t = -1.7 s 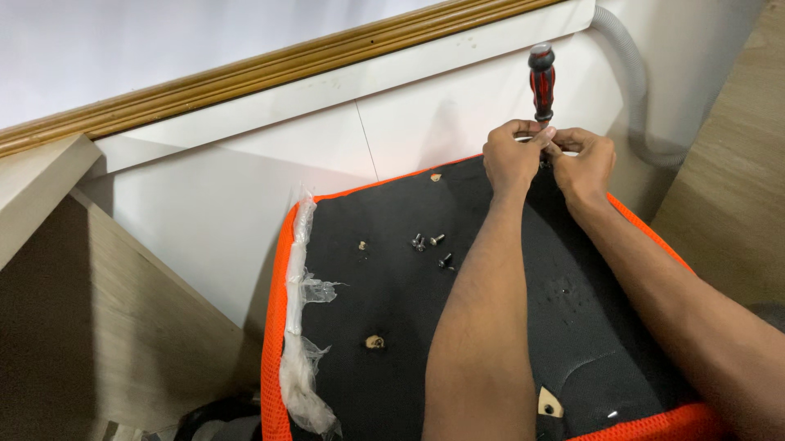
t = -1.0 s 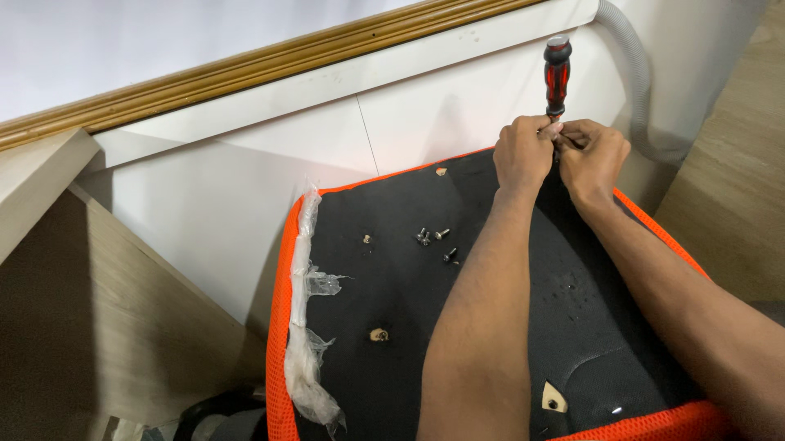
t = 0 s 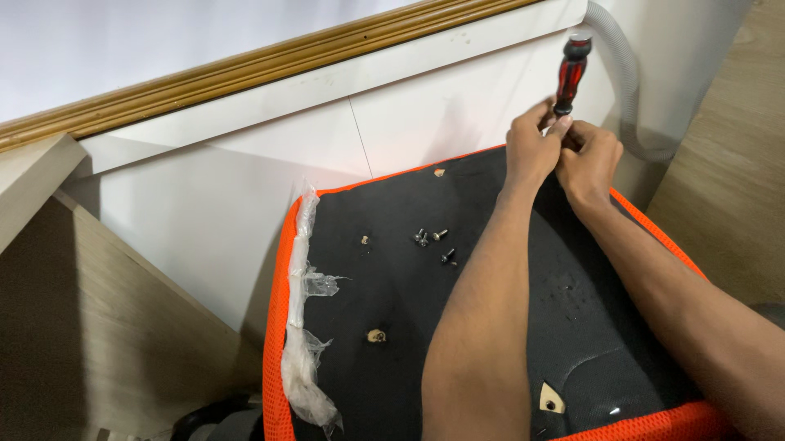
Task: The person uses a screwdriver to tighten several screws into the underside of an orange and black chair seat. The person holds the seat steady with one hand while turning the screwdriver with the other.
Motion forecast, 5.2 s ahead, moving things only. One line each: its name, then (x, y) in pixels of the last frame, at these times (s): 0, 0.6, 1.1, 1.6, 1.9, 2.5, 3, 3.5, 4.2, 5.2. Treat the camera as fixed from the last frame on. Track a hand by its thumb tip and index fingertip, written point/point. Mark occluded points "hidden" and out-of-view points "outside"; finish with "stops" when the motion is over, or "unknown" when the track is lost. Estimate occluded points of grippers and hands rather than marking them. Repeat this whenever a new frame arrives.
red and black screwdriver: (567, 91) (560, 93) (546, 97) (535, 99) (538, 98) (542, 98) (545, 102) (548, 96) (551, 98) (491, 166)
left hand: (569, 116)/(560, 94) (571, 119)/(560, 118) (560, 121)/(549, 114) (541, 122)/(533, 105) (544, 118)/(538, 114) (547, 118)/(541, 106) (567, 121)/(532, 122) (550, 119)/(542, 99) (562, 114)/(546, 109) (494, 165)/(485, 170)
right hand: (561, 138)/(561, 136) (555, 138)/(558, 136) (547, 141)/(549, 137) (537, 141)/(538, 134) (538, 143)/(537, 133) (541, 142)/(535, 141) (541, 139)/(542, 138) (546, 141)/(538, 139) (550, 147)/(540, 132) (479, 154)/(485, 158)

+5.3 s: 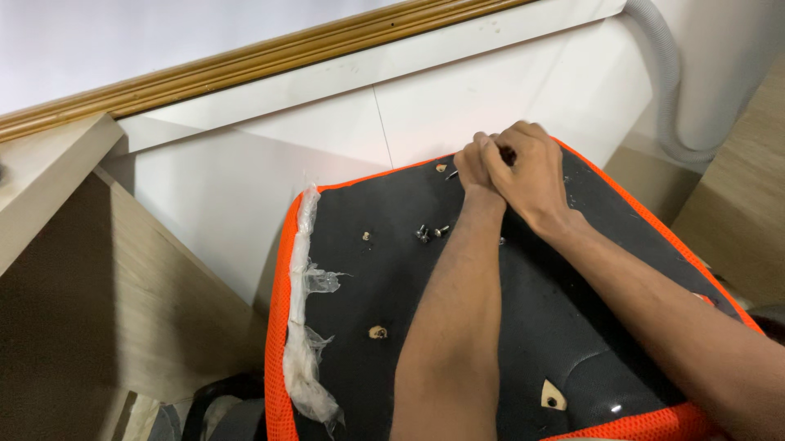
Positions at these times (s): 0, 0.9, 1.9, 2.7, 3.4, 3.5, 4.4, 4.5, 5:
red and black screwdriver: (503, 153) (502, 155) (555, 76) (551, 79) (556, 79) (561, 80) (577, 84) stops
left hand: (507, 148)/(497, 152) (504, 153)/(494, 159) (559, 90)/(557, 92) (558, 91)/(558, 87) (564, 91)/(566, 87) (564, 95)/(569, 87) (580, 56)/(574, 20) (583, 59)/(581, 24) (603, 53)/(568, 51)
right hand: (486, 141)/(494, 149) (481, 147)/(489, 145) (551, 136)/(550, 126) (556, 140)/(558, 131) (556, 141)/(557, 133) (555, 139)/(559, 133) (562, 133)/(561, 127) (561, 132)/(559, 125) (559, 121)/(565, 118)

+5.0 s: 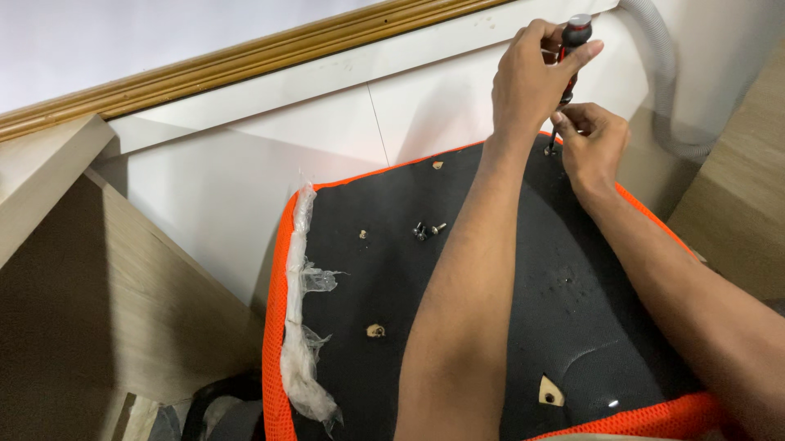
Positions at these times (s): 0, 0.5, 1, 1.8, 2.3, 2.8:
red and black screwdriver: (569, 81) (558, 79) (548, 84) (559, 81) (563, 83) (567, 77)
left hand: (600, 47)/(565, 45) (571, 76)/(558, 56) (572, 87)/(562, 76) (560, 100)/(555, 83) (578, 100)/(553, 89) (569, 100)/(563, 88)

